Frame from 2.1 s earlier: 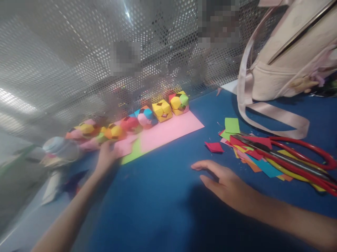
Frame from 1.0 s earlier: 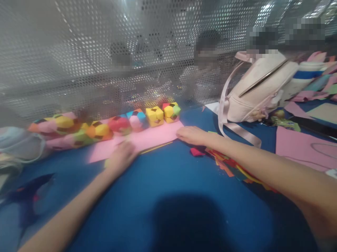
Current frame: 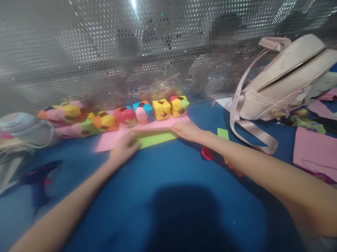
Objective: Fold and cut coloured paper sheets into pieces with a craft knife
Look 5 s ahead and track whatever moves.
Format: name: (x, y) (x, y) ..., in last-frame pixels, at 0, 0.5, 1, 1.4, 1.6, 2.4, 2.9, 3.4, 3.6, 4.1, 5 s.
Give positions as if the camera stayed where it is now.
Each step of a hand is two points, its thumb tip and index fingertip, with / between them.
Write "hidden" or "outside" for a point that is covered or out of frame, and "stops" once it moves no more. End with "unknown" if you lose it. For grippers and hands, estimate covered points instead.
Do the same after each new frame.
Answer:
large pink paper sheet: (153, 126) (155, 127) (164, 130) (160, 133) (159, 135) (157, 147) (157, 156) (154, 198) (158, 207) stops
small red folded paper piece: (206, 153) (206, 153) (206, 153) (206, 153) (206, 153) (206, 153) (206, 153) (206, 153) (206, 152) (205, 150) (206, 143)
left hand: (139, 143)/(138, 141) (141, 145)/(141, 145) (162, 127)/(164, 128) (167, 124)/(169, 125) (177, 124)/(179, 124) (174, 113)/(179, 116) (176, 113)/(180, 115) (179, 116)/(180, 119) (178, 124)/(178, 125) (164, 175)/(174, 170) (147, 144)/(143, 142)

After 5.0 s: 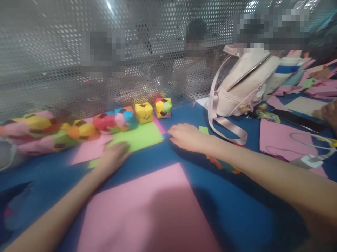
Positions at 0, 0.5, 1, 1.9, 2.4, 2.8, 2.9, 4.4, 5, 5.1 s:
large lime green paper sheet: (136, 140) (133, 140) (126, 138) (126, 139) (139, 132) (127, 144) (128, 145) (128, 158) (134, 193) (133, 194)
left hand: (132, 151)/(129, 149) (130, 150)/(131, 150) (125, 150)/(127, 150) (129, 151)/(131, 149) (140, 138)/(144, 135) (144, 126)/(149, 131) (144, 127)/(149, 130) (142, 123)/(147, 125) (150, 131)/(151, 133) (149, 132)/(151, 134)
right hand: (173, 138)/(171, 137) (162, 139)/(163, 135) (164, 134)/(162, 133) (142, 143)/(141, 144) (141, 142)/(139, 141) (141, 142)/(139, 143) (141, 142)/(139, 143) (160, 157)/(156, 158) (169, 201)/(160, 196) (170, 202)/(160, 197)

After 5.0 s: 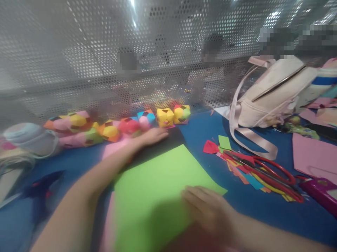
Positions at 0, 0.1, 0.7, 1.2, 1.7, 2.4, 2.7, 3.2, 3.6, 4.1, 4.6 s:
small pink fan-shaped folded paper: hidden hidden hidden hidden (133, 142) (154, 137) (174, 139) (197, 141) stops
left hand: (169, 135)/(169, 137) (168, 136)/(168, 138) (142, 133)/(143, 136) (124, 132)/(121, 139) (136, 143)/(137, 139) (154, 141)/(156, 136) (173, 142)/(178, 137) (190, 143)/(196, 134) (132, 162)/(135, 144) (124, 161)/(123, 148) (133, 155)/(131, 149)
right hand: (189, 209)/(178, 202) (190, 209)/(179, 202) (196, 208)/(182, 205) (196, 208)/(181, 204) (197, 209)/(182, 204) (194, 208)/(181, 203) (191, 208)/(185, 207) (191, 207)/(189, 209) (194, 209)/(182, 202) (196, 209)/(182, 204) (197, 209)/(182, 204)

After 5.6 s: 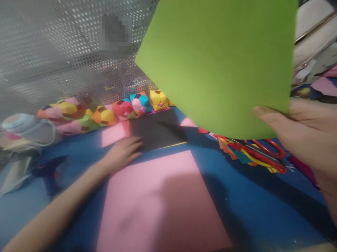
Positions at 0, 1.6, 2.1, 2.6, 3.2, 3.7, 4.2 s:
large lime green paper sheet: (224, 59) (251, 166) (206, 175) (165, 183) (162, 215) (154, 212) (160, 181)
left hand: (140, 154)/(141, 145) (138, 145)/(141, 142) (154, 156)/(157, 149) (150, 137)/(151, 128) (144, 174)/(149, 166) (141, 171)/(145, 164) (144, 173)/(146, 164)
right hand: (251, 110)/(275, 131) (267, 116)/(273, 136) unknown

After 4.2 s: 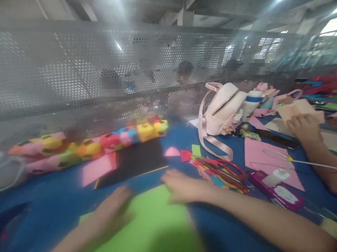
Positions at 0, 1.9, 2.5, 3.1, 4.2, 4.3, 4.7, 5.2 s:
large pink paper sheet: hidden (113, 166) (152, 162) (163, 154) (167, 234) (168, 232) (172, 159) (179, 154)
large lime green paper sheet: (147, 224) (119, 231) (132, 220) (147, 208) (155, 198) (154, 199) (149, 206) (147, 204)
small pink fan-shaped folded paper: (172, 152) (172, 152) (171, 150) (178, 146) stops
left hand: (130, 215)/(132, 202) (101, 193)/(99, 189) (125, 189)/(127, 178) (136, 178)/(138, 169) (130, 174)/(132, 175) (129, 173)/(131, 174) (127, 173)/(128, 175) (127, 176)/(129, 174)
right hand: (170, 206)/(166, 191) (178, 186)/(175, 181) (177, 155)/(171, 153) (173, 174)/(177, 175) (187, 173)/(182, 160) (187, 172)/(183, 161) (186, 174)/(183, 177) (188, 168)/(178, 166)

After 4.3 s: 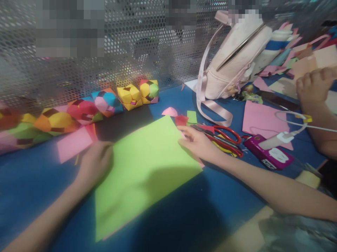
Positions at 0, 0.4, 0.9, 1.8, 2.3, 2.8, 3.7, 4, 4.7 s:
large pink paper sheet: (158, 201) (161, 128) (171, 122) (187, 126) (185, 152) (181, 199) (147, 208) stops
large lime green paper sheet: (143, 170) (137, 177) (137, 173) (139, 165) (143, 166) (125, 153) (143, 141) (140, 141) (149, 147)
left hand: (111, 148)/(114, 148) (107, 148)/(111, 148) (110, 150)/(113, 147) (106, 149)/(107, 152) (113, 147)/(114, 151) (111, 146)/(109, 150) (106, 147)/(101, 153) (105, 144)/(101, 150) (105, 144)/(110, 146)
right hand: (179, 141)/(174, 129) (178, 144)/(175, 146) (180, 137)/(169, 135) (198, 118)/(193, 117) unknown

